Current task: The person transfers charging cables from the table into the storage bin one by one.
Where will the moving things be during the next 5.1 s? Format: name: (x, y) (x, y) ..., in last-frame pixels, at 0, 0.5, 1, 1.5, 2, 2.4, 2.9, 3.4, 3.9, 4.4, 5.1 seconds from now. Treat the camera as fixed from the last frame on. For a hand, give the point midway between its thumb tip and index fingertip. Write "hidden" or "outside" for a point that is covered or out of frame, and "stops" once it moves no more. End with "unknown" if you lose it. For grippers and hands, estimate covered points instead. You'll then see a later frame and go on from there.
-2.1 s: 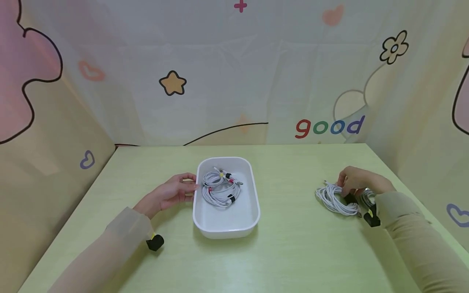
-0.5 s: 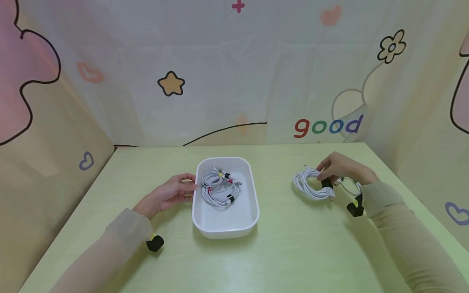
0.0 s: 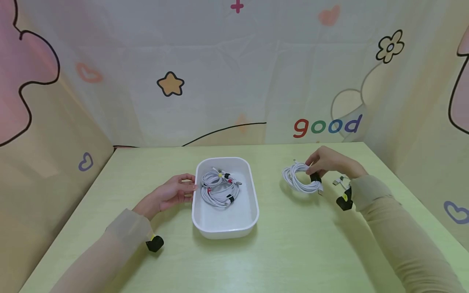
large coiled white cable: (302, 179) (293, 174) (285, 171) (279, 171) (268, 172) (258, 174) (245, 178) (236, 186) (229, 193) (225, 201) (221, 208)
right hand: (303, 168) (294, 165) (287, 163) (280, 162) (269, 163) (260, 164) (250, 167) (238, 174) (232, 180) (228, 186) (224, 192)

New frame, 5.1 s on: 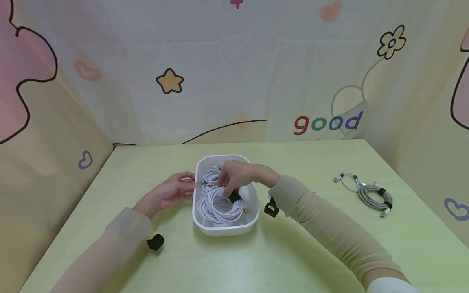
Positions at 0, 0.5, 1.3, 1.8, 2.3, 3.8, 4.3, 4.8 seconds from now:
right hand: (225, 190) (231, 173) (268, 156) (286, 152) (310, 151) unknown

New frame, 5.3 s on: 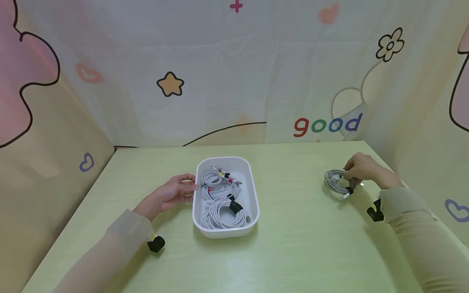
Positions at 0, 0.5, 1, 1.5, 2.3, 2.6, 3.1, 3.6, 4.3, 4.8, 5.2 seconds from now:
coiled gray cable: (338, 182) (326, 178) (317, 174) (310, 171) (296, 167) (288, 165) (273, 163) (260, 163) (242, 166) (235, 169) (245, 178)
right hand: (339, 173) (327, 170) (318, 166) (310, 163) (297, 159) (289, 157) (276, 155) (263, 154) (248, 157) (240, 158) (243, 153)

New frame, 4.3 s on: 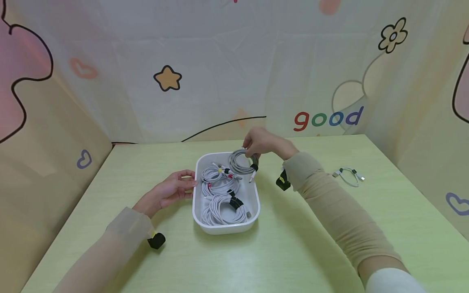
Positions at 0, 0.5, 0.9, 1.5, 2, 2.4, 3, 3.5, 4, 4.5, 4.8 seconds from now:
coiled gray cable: (243, 163) (235, 166) (246, 175) stops
short looped white cable: (350, 176) (350, 176) (350, 176) (350, 176) (350, 176) (350, 176) (350, 175) (347, 177) (342, 175) (333, 171) (325, 169)
right hand: (247, 153) (240, 154) (242, 149) (280, 145) (317, 146) (335, 154) (342, 167) (343, 170) (337, 169) (329, 164) (322, 162)

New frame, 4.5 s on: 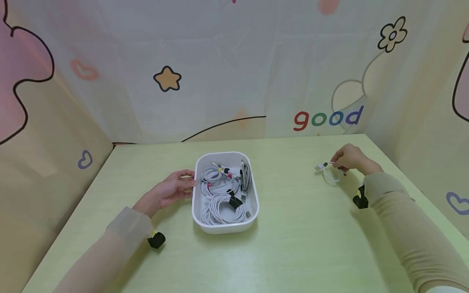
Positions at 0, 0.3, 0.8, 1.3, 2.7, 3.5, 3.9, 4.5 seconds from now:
short looped white cable: (332, 171) (324, 168) (315, 167) (306, 166) (281, 163) (266, 165) (260, 167) (249, 171)
right hand: (328, 163) (322, 162) (312, 161) (304, 159) (279, 156) (265, 158) (258, 159) (248, 162)

